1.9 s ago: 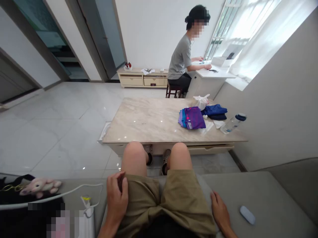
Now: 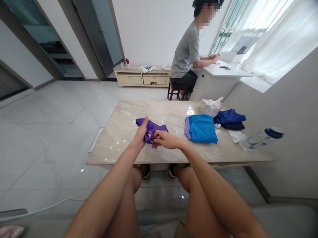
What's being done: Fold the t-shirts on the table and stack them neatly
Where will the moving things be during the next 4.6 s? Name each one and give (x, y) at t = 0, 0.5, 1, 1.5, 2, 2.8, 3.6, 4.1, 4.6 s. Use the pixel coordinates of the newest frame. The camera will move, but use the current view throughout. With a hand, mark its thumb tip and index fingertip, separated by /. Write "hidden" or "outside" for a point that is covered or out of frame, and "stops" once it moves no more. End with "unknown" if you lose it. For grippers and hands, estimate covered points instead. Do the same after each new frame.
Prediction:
purple t-shirt with a pink striped sleeve: (152, 130) (158, 134) (156, 139) (164, 138) (163, 143) (165, 144) (165, 144) (164, 146) (160, 147)
left hand: (151, 118)/(153, 128) (161, 124)/(160, 120) (152, 123)/(152, 118) (159, 130)/(158, 129) (157, 139)/(150, 145) (155, 125)/(153, 132) (155, 129)/(157, 131) (156, 130)/(157, 131) (155, 124)/(156, 127)
right hand: (151, 142)/(153, 140) (173, 124)/(171, 124) (161, 144)/(161, 142) (174, 125)/(174, 129) (172, 123)/(177, 131) (172, 141)/(181, 141) (183, 119)/(180, 115) unknown

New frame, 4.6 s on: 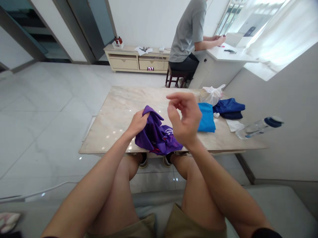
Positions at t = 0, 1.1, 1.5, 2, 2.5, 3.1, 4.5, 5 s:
purple t-shirt with a pink striped sleeve: (157, 136) (151, 129) (147, 129) (141, 134) (155, 145) (160, 140) (149, 139) (135, 208)
left hand: (152, 111)/(153, 114) (135, 104)/(136, 103) (136, 124)/(135, 114) (160, 145)/(153, 144) (159, 137)/(159, 115) (152, 131)/(150, 131) (85, 139)/(88, 124) (64, 219)/(65, 204)
right hand: (174, 105)/(168, 97) (170, 127)/(169, 125) (171, 130)/(176, 128) (169, 132)/(168, 128) (167, 131)/(159, 131) (178, 118)/(172, 115) unknown

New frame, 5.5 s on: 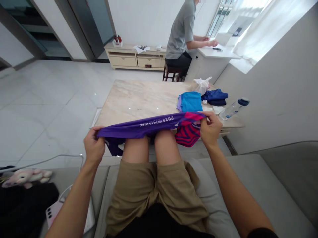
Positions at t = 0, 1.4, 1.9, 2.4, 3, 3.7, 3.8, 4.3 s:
purple t-shirt with a pink striped sleeve: (149, 127) (147, 118) (147, 116) (145, 117) (144, 119) (144, 115) stops
left hand: (108, 132)/(108, 129) (138, 114)/(135, 109) (137, 105)/(134, 101) (135, 112)/(132, 108) (132, 114)/(129, 110) (134, 103)/(132, 99) (134, 103)/(132, 98) (135, 97)/(132, 94)
right hand: (199, 116)/(195, 114) (158, 112)/(159, 107) (155, 105)/(158, 101) (155, 112)/(158, 107) (157, 113)/(159, 108) (156, 104)/(159, 99) (156, 103)/(159, 99) (157, 95)/(158, 93)

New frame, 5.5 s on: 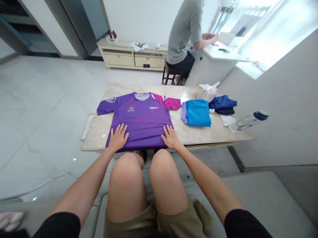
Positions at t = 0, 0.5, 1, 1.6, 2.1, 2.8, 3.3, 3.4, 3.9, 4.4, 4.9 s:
purple t-shirt with a pink striped sleeve: (142, 122) (142, 122) (142, 122) (142, 122) (142, 122) (142, 122) (142, 122) (139, 127) stops
left hand: (127, 133)/(127, 125) (128, 145)/(127, 138) (126, 157)/(131, 153) (121, 157)/(120, 154) (137, 126)/(136, 118) (126, 135)/(122, 125) (137, 124)/(136, 120) (137, 123)/(137, 121) (140, 124)/(140, 124) (134, 121)/(134, 122) (133, 122)/(133, 123)
right hand: (162, 136)/(164, 127) (168, 142)/(165, 133) (161, 145)/(158, 140) (174, 149)/(172, 147) (162, 122)/(161, 119) (156, 128)/(158, 122) unknown

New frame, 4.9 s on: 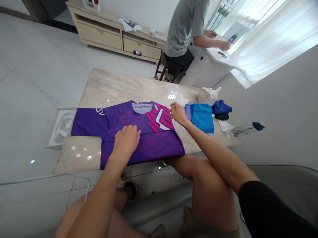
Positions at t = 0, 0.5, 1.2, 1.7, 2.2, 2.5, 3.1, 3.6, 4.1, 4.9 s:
left hand: (138, 131)/(136, 131) (133, 131)/(130, 130) (95, 126)/(87, 124) (94, 128)/(79, 124) (140, 144)/(141, 133) (139, 144)/(137, 138) (133, 140)/(131, 135) (133, 139)/(131, 128) (146, 131)/(145, 122) (126, 110)/(120, 104)
right hand: (171, 106)/(168, 107) (170, 108)/(169, 114) (162, 126)/(163, 126) (166, 124)/(166, 125) (165, 126)/(166, 127) (149, 120)/(148, 119) (144, 113)/(145, 114) (152, 123)/(149, 120) (155, 133)/(154, 131) (161, 113)/(161, 106)

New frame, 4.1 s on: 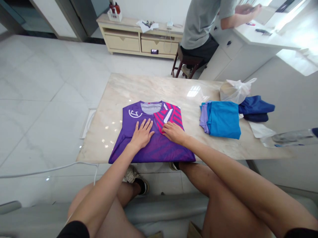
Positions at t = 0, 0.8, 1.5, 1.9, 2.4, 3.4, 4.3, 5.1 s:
purple t-shirt with a pink striped sleeve: (152, 134) (152, 135) (154, 119) (153, 137) (155, 137) (153, 132) (153, 135) (143, 138)
left hand: (153, 131)/(154, 122) (136, 110)/(131, 103) (134, 80)/(130, 79) (124, 129)/(130, 128) (119, 142)/(129, 141) (146, 144)/(137, 129) (193, 157)/(192, 156) (133, 141)/(132, 133)
right hand: (162, 134)/(162, 132) (172, 113)/(173, 104) (182, 80)/(181, 80) (188, 126)/(182, 123) (188, 142)/(183, 142) unknown

